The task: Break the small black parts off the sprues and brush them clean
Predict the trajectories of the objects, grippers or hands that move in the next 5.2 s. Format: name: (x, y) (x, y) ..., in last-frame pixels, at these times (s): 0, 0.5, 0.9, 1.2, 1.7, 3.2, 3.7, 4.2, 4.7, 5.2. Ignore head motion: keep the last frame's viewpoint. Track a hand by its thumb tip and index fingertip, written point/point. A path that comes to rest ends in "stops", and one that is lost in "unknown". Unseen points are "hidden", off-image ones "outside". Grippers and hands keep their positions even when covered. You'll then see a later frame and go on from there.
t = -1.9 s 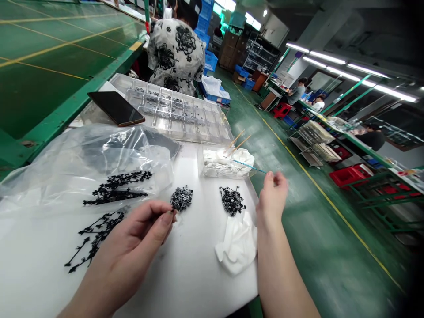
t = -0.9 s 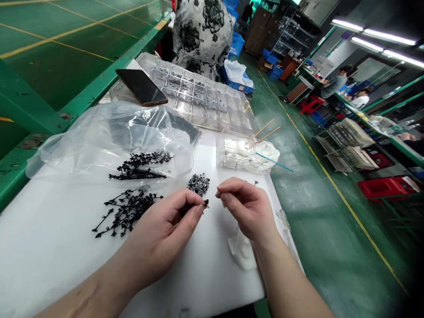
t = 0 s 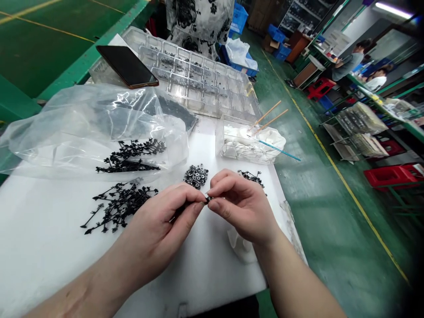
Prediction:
thin blue-handled brush: (278, 149) (278, 149) (278, 149) (278, 149) (280, 151) (255, 169) (247, 178) (271, 161) (280, 149) (281, 151)
small black plastic stem: (207, 200) (205, 201) (202, 202) (196, 205) (195, 203) (187, 193) stops
left hand: (201, 203)/(207, 210) (201, 204)/(203, 200) (198, 196)/(197, 201) (204, 197)/(195, 208) (197, 194)/(190, 201) (183, 187)/(184, 194) (184, 189)/(185, 197) (184, 190)/(184, 196) (187, 197)/(181, 197) (189, 190)/(187, 197)
right hand: (207, 206)/(209, 197) (211, 205)/(212, 202) (205, 212)/(205, 208) (194, 231)/(199, 218) (318, 153)/(313, 161) (307, 164)/(292, 166) (299, 168)/(287, 170) (317, 157)/(306, 161) (307, 152)/(298, 161) (218, 180)/(213, 178)

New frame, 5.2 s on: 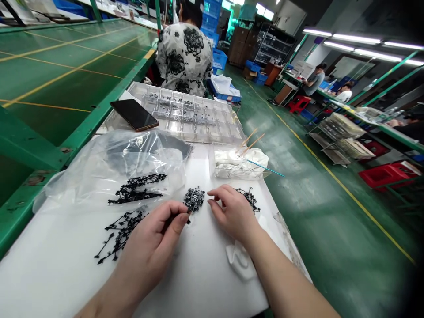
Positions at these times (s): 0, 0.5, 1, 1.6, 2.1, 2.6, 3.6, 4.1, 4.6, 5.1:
small black plastic stem: (188, 216) (193, 219) (198, 216) (202, 220) (201, 221) (200, 220) (252, 193) hidden hidden hidden
left hand: (189, 212)/(188, 218) (192, 215)/(191, 219) (194, 216)/(196, 225) (197, 221)/(201, 228) (197, 221)/(201, 230) (194, 221)/(198, 225) (190, 213)/(191, 213) (195, 217)/(197, 217) (193, 220)/(189, 214) (194, 216)/(190, 212)
right hand: (213, 201)/(209, 199) (205, 202)/(204, 204) (216, 199)/(216, 197) (209, 219)/(208, 213) (203, 224)/(198, 218) (197, 228)/(201, 223) (255, 195)/(259, 201) (284, 179)/(294, 174) (287, 166)/(286, 173) (288, 168)/(285, 171)

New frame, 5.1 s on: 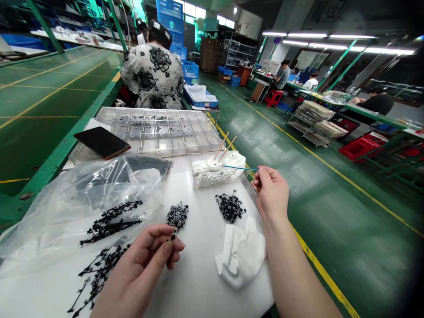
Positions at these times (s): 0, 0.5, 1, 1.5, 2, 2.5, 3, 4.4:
thin blue-handled brush: (242, 168) (235, 171) (219, 202) (215, 206) (214, 204) (214, 204) (214, 205) (244, 170)
small black plastic stem: (173, 237) (167, 237) (158, 237) (156, 238) (157, 237) (157, 238) stops
left hand: (171, 239)/(170, 234) (166, 234)/(165, 233) (155, 237)/(142, 244) (155, 238)/(142, 245) (155, 240)/(143, 246) (157, 240)/(145, 246) (158, 241)/(145, 247) (155, 241)/(142, 248)
right hand: (258, 167)/(259, 169) (261, 170)/(261, 172) (236, 192)/(240, 191) (232, 195)/(237, 194) (231, 194)/(237, 194) (231, 194)/(237, 194) (232, 195)/(237, 195) (259, 171)/(262, 174)

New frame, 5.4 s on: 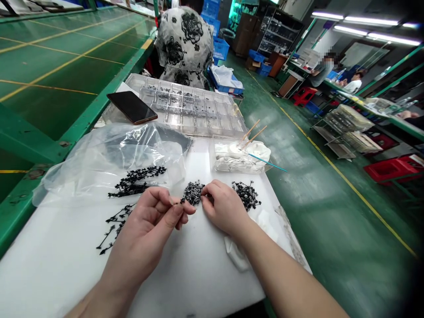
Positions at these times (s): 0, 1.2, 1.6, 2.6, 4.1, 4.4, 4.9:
small black plastic stem: (182, 201) (200, 215) (199, 216) (199, 217) hidden (200, 218) (200, 214)
left hand: (184, 201)/(168, 205) (197, 216)/(193, 220) (194, 217)/(193, 221) (190, 218)/(198, 212) (200, 234)/(217, 219) (198, 223)/(204, 201) (192, 210)/(195, 211)
right hand: (205, 197)/(202, 199) (204, 216)/(203, 213) (202, 219)/(199, 216) (199, 221)/(192, 215) (196, 230)/(204, 223) (201, 220)/(199, 215) (204, 220)/(207, 218)

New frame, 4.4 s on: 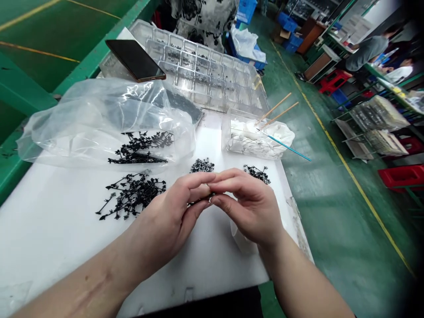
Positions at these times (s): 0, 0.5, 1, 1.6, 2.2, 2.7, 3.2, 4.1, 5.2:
thin blue-handled brush: (288, 147) (288, 147) (288, 147) (284, 148) (281, 142) (282, 141) (284, 146) (259, 171) (283, 143)
small black plastic stem: (209, 197) (209, 192) (207, 190) (193, 190) (194, 188) (196, 187) (197, 185) (197, 184) (192, 182)
left hand: (206, 202)/(217, 177) (200, 187)/(204, 188) (205, 190)/(205, 181) (191, 188)/(183, 184) unknown
right hand: (211, 199)/(210, 193) (213, 200)/(217, 198) (198, 207)/(203, 207) (323, 152)/(315, 159) (319, 143)/(304, 150) (321, 142)/(307, 147) (340, 150)/(326, 151) (316, 158)/(302, 160) (317, 146)/(317, 151)

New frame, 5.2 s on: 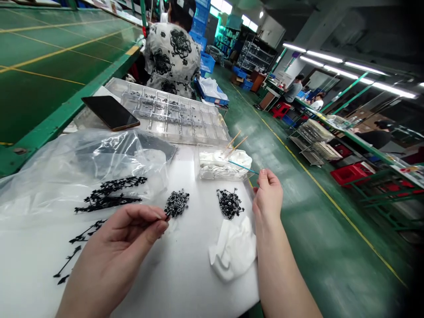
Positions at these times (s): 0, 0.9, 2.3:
small black plastic stem: (166, 218) (179, 221) (178, 230)
left hand: (162, 221)/(148, 220) (172, 225)/(171, 226) (171, 226)/(174, 229)
right hand: (265, 169)/(268, 171) (189, 215)/(193, 211) (184, 234)/(184, 233)

